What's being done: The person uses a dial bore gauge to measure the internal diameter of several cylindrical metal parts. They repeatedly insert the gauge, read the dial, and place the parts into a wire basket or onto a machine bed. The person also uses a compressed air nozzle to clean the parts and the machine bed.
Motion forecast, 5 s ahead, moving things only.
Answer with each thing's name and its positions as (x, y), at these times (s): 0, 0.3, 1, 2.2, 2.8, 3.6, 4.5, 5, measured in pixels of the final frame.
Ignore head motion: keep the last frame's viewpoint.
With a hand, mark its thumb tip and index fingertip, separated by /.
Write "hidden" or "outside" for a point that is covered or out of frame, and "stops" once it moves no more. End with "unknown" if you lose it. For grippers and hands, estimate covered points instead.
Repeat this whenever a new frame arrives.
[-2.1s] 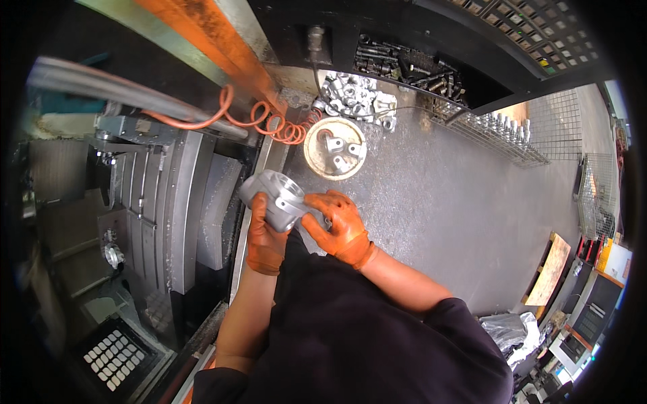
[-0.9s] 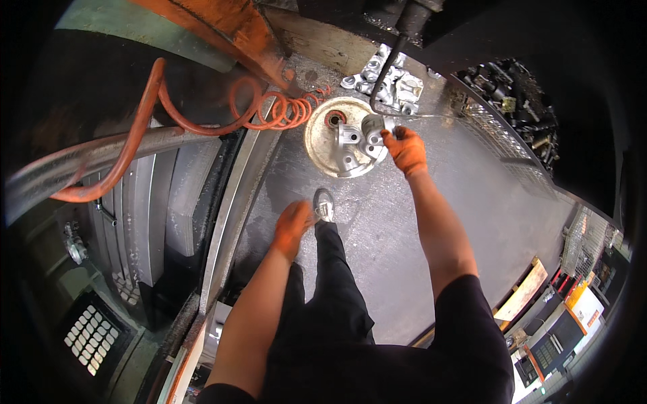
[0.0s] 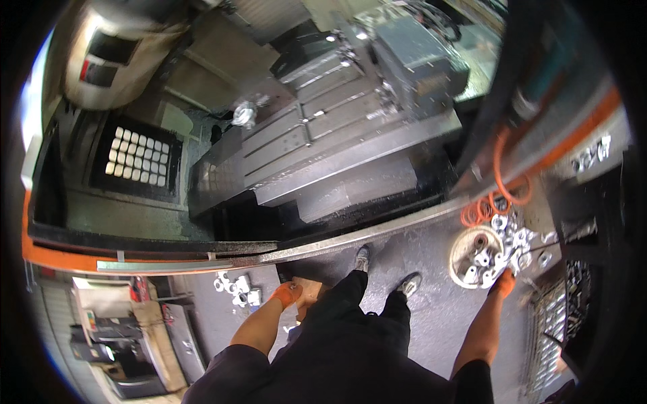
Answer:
steel T-handle socket wrench: (306, 121) (306, 121) (301, 123) (259, 148) (260, 149) (248, 146) (247, 152) (247, 152)
left hand: (298, 289)/(294, 288) (291, 234)/(290, 236) (314, 131)/(310, 133) (252, 157)/(252, 157) (254, 156)/(254, 158) (273, 139)/(283, 135) (253, 142)/(265, 140) (252, 136)/(265, 130)
right hand: (505, 267)/(503, 269) (483, 285)/(482, 285) (353, 190)/(363, 187) (281, 159)/(282, 156) (282, 158)/(287, 156) (273, 115)/(278, 111) (264, 116)/(266, 121) (259, 127)/(259, 125)

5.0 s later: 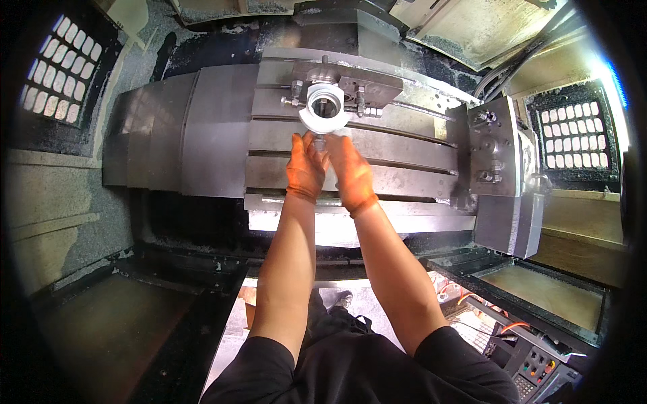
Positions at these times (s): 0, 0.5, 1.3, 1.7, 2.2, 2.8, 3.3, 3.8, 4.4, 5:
machined aluminum housing with flanged bore: (325, 107) (325, 107) (325, 107) (323, 108) (322, 110) (322, 110) (324, 111) (322, 113) (323, 112) (320, 128)
steel clamping nut: (320, 144) (326, 156) (365, 170) (366, 172) (367, 175) stops
left hand: (294, 133)/(313, 130) (297, 137)/(319, 133) (287, 87)/(282, 98) (288, 93)/(284, 113) (287, 89)/(283, 109) (280, 90)/(282, 104) (281, 89)/(278, 111) (284, 86)/(281, 114) (279, 88)/(284, 102) (277, 91)/(281, 107)
right hand: (341, 150)/(333, 139) (336, 155)/(331, 143) (356, 170)/(362, 160) (342, 130)/(330, 121) (329, 119)/(318, 124) (322, 119)/(311, 125) (323, 120)/(313, 123) (325, 123)/(315, 126) (323, 121)/(314, 124) (321, 140)/(310, 143)

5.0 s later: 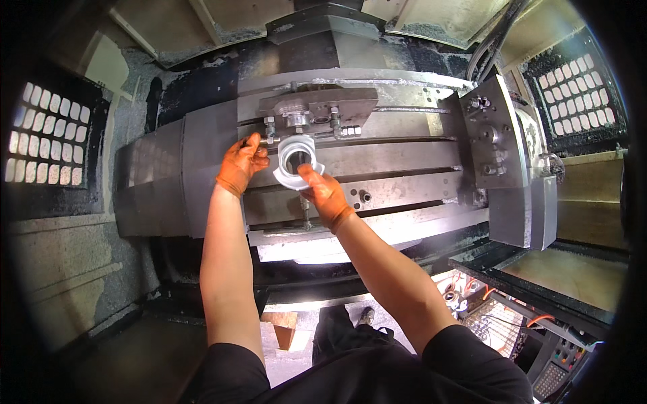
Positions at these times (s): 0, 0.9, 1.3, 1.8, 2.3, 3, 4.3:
machined aluminum housing with flanged bore: (298, 162) (319, 252) (400, 303) (398, 291) (456, 363) (325, 254) (242, 269)
teal air gun with long nozzle: hidden hidden hidden (574, 326) hidden (471, 374) (411, 339)
left hand: (253, 130)/(263, 143) (318, 274)/(317, 236) (399, 323)/(403, 281) (414, 304)/(415, 284) (457, 384)/(467, 364) (317, 269)/(322, 246) (225, 290)/(238, 270)
right hand: (306, 170)/(299, 172) (372, 263)/(359, 253) (428, 304)/(428, 292) (555, 342)/(556, 334) (591, 326)/(591, 321) (459, 387)/(464, 364) (410, 338)/(409, 331)

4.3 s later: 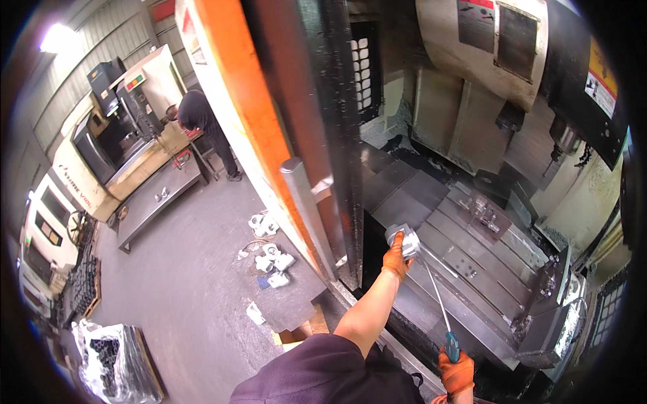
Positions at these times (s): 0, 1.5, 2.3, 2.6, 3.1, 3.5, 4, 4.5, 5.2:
machined aluminum housing with flanged bore: (403, 241) (416, 257) (427, 254) (428, 252) (471, 267) (490, 266) (484, 272) (488, 282) (484, 273)
teal air gun with long nozzle: (452, 346) (461, 373) (463, 384) (463, 388) outside outside outside outside outside
left hand: (399, 232)/(404, 239) (404, 241)/(423, 246) (414, 239)/(435, 243) (416, 238)/(436, 241) (455, 245)/(489, 242) (472, 246)/(503, 239) (469, 247)/(507, 246) (473, 259)/(514, 257) (472, 255)/(494, 256)
right hand: (446, 354)/(446, 353) (451, 386)/(456, 380) (447, 399)/(452, 391) (452, 400)/(454, 397) outside outside outside outside outside

